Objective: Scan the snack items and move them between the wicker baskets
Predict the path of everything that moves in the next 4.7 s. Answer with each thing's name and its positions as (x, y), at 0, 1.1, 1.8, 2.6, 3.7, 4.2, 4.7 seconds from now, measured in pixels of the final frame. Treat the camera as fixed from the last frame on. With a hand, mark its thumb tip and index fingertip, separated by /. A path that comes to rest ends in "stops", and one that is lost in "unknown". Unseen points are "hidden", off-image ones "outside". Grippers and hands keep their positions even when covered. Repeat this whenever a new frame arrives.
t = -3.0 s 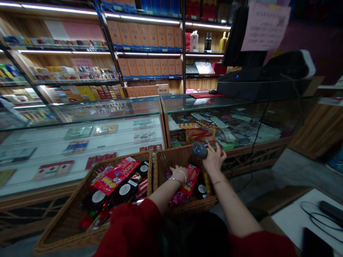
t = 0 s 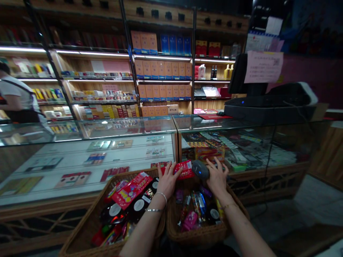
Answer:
gray handheld barcode scanner: (201, 170) (200, 176) (199, 176) (201, 174) (191, 172) (190, 175) (196, 174)
red snack packet: (179, 171) (178, 173) (178, 172) (178, 172) (156, 172) (144, 189) (147, 188)
left hand: (174, 179)/(182, 168) (172, 181)/(181, 170) (173, 182)/(180, 171) (171, 181)/(179, 169) (156, 185)/(158, 169) (152, 191)/(142, 176) (161, 188)/(152, 173)
right hand: (211, 175)/(204, 169) (206, 180)/(202, 176) (206, 180)/(202, 176) (206, 179)/(203, 174) (198, 178)/(193, 171) (197, 180)/(192, 174) (202, 180)/(198, 173)

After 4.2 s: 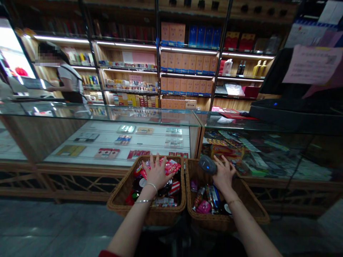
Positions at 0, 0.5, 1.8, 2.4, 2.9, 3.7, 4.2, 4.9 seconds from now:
gray handheld barcode scanner: (209, 166) (214, 165) (232, 166) (232, 165) (229, 166) (216, 167) stops
slim clear-wrapped orange snack: (199, 196) (199, 196) hidden hidden (208, 166) (201, 160) stops
left hand: (173, 172)/(165, 157) (181, 170)/(174, 157) (206, 189)/(204, 186) (205, 195)/(203, 188) (203, 168)/(201, 162) (196, 162)/(198, 158) stops
right hand: (215, 170)/(211, 164) (221, 172)/(217, 165) (239, 173)/(234, 167) (240, 173)/(235, 166) (236, 172)/(231, 167) (225, 172)/(220, 168) stops

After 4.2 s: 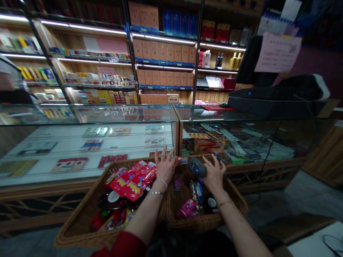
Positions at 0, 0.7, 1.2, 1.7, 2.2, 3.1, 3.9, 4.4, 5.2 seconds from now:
gray handheld barcode scanner: (198, 168) (198, 169) (198, 169) (198, 168) (198, 165) (187, 167) (195, 166) (206, 163) (210, 166)
slim clear-wrapped orange snack: (181, 161) (181, 161) (181, 161) (181, 160) (180, 161) (136, 180) (156, 199) stops
left hand: (175, 163)/(178, 158) (174, 163)/(178, 159) (175, 163)/(177, 159) (175, 164)/(177, 159) (172, 163)/(176, 158) (136, 187)/(144, 171) unknown
right hand: (206, 172)/(201, 168) (205, 172)/(201, 169) (206, 172)/(201, 169) (206, 172)/(201, 167) (206, 169)/(201, 164) (193, 171)/(189, 167) (202, 170)/(198, 165) (214, 168)/(209, 164) (219, 170)/(214, 166)

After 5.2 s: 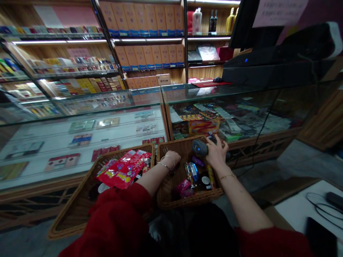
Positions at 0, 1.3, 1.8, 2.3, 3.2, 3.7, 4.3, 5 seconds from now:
gray handheld barcode scanner: (201, 148) (204, 146) (203, 145) (189, 146) (180, 154) stops
small purple candy pack: hidden (172, 176) (176, 153) (164, 145) stops
left hand: (181, 164)/(181, 159) (174, 174)/(174, 171) (176, 160)/(174, 151) (164, 151)/(162, 144) (162, 151)/(162, 144) stops
right hand: (209, 151)/(204, 148) (212, 151)/(207, 146) (210, 149)/(207, 145) (197, 151)/(193, 148) (188, 156)/(184, 154) (188, 156)/(184, 154) (189, 156)/(184, 155) (189, 154)/(184, 152)

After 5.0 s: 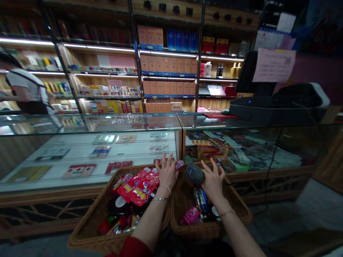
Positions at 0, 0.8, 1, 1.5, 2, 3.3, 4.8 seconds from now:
gray handheld barcode scanner: (196, 173) (194, 174) (189, 171) (173, 175) (174, 175) (210, 172) (212, 171)
small purple candy pack: (180, 165) (172, 162) (167, 164) (131, 174) hidden (108, 199) (108, 199)
pink candy pouch: (191, 216) (191, 216) (191, 216) (191, 216) (191, 216) (191, 216) (198, 197)
left hand: (177, 170)/(178, 162) (173, 168)/(170, 162) (168, 169)/(164, 163) (131, 181)/(127, 174) (129, 184)/(119, 173) (195, 193)/(191, 180) (198, 201)/(195, 192)
right hand: (204, 176)/(199, 173) (202, 176)/(196, 169) (197, 174)/(191, 167) (180, 176)/(175, 170) (181, 176)/(176, 171) (218, 175)/(213, 171) (220, 176)/(215, 170)

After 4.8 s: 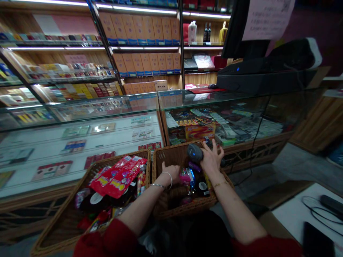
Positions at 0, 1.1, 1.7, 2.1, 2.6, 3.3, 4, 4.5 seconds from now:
gray handheld barcode scanner: (196, 153) (180, 154) (180, 158) stops
pink candy pouch: (184, 178) (160, 151) stops
left hand: (182, 183)/(180, 175) (156, 157)/(159, 150) stops
right hand: (204, 156)/(199, 151) (189, 157)/(184, 155) (187, 160)/(183, 158) stops

